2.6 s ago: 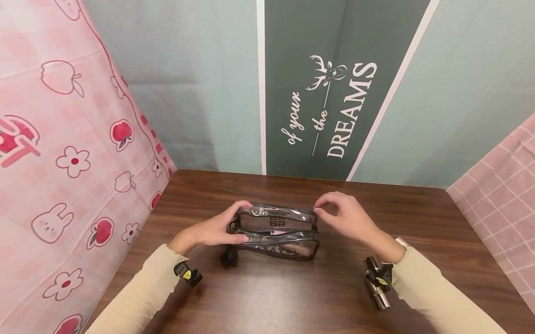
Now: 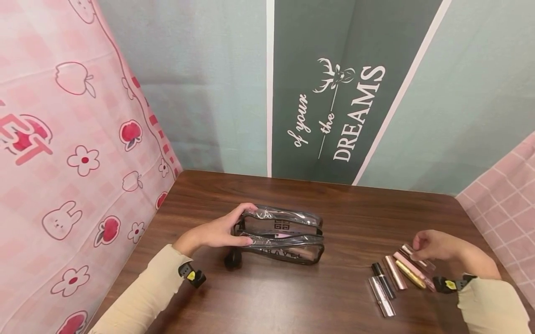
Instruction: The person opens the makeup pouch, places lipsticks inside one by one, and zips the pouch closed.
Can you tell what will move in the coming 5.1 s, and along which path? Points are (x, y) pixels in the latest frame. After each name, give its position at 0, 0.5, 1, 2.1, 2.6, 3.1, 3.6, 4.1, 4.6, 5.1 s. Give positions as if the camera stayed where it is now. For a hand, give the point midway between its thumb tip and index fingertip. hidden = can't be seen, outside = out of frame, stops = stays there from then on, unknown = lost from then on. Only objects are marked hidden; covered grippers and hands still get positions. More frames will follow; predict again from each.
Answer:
brown lip gloss with silver cap: hidden hidden (416, 249) (389, 211) (361, 209) (325, 213) (307, 220) (297, 226) stops

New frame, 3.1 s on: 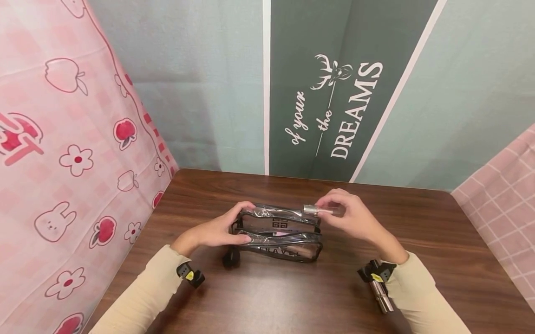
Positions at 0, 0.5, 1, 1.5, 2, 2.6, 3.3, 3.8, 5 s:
brown lip gloss with silver cap: (324, 211) (306, 219) (295, 224) (293, 228) (293, 228) hidden hidden hidden hidden
right hand: (324, 213) (306, 223) (296, 228) (294, 231) (295, 231) (296, 230) (300, 225) (321, 222) (375, 243)

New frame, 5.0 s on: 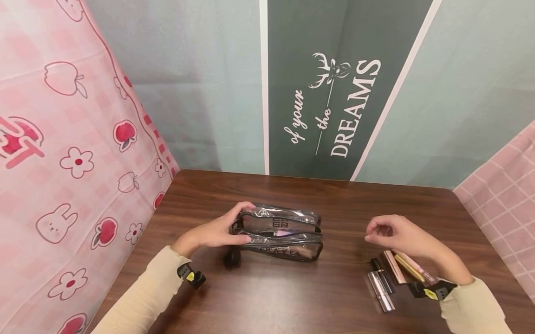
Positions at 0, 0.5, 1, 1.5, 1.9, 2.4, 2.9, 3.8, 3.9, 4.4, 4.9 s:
silver lipstick in clear case: (381, 291) (381, 291) (380, 293) (379, 293) (377, 290) (369, 265) (363, 246) (363, 229) (363, 227) (362, 220) (352, 214)
right hand: (375, 242) (393, 271) (389, 285) (387, 292) (389, 289) (374, 267) (369, 248) (371, 233) (370, 231) (367, 224) (357, 218)

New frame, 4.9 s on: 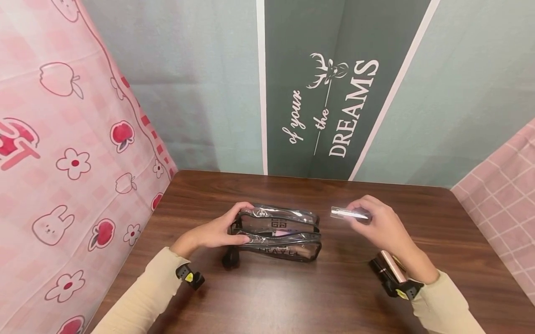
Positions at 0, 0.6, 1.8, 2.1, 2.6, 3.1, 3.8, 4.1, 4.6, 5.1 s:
silver lipstick in clear case: (350, 214) (330, 214) (288, 224) (288, 224) (288, 224) hidden hidden hidden hidden hidden
right hand: (355, 218) (334, 217) (291, 227) (291, 228) (290, 227) (290, 228) (297, 224) (314, 220) (348, 225) (367, 244)

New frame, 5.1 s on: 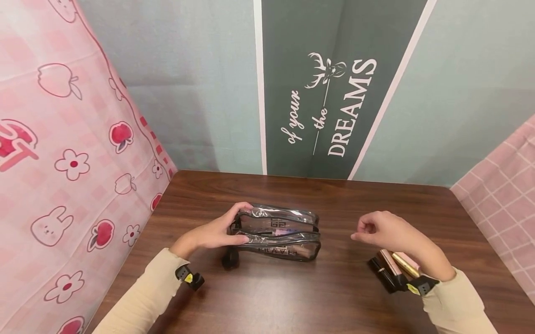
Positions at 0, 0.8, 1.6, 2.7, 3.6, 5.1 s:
black lipstick tube: (381, 276) (381, 275) (379, 273) (360, 230) (341, 215) (284, 222)
right hand: (366, 242) (388, 270) (390, 271) (362, 234) (341, 217) (283, 226)

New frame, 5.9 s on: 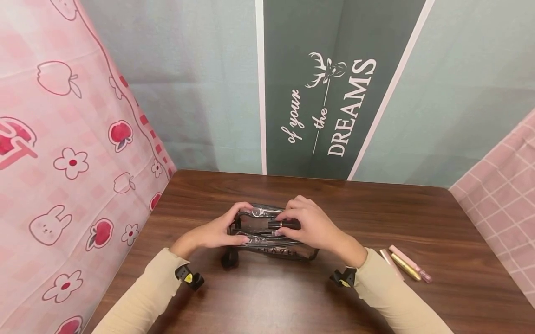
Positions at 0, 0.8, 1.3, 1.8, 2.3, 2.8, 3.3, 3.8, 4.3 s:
right hand: (282, 230) (282, 229) (285, 227) (302, 222) (334, 228) (365, 241) (390, 259) (405, 271) (405, 274)

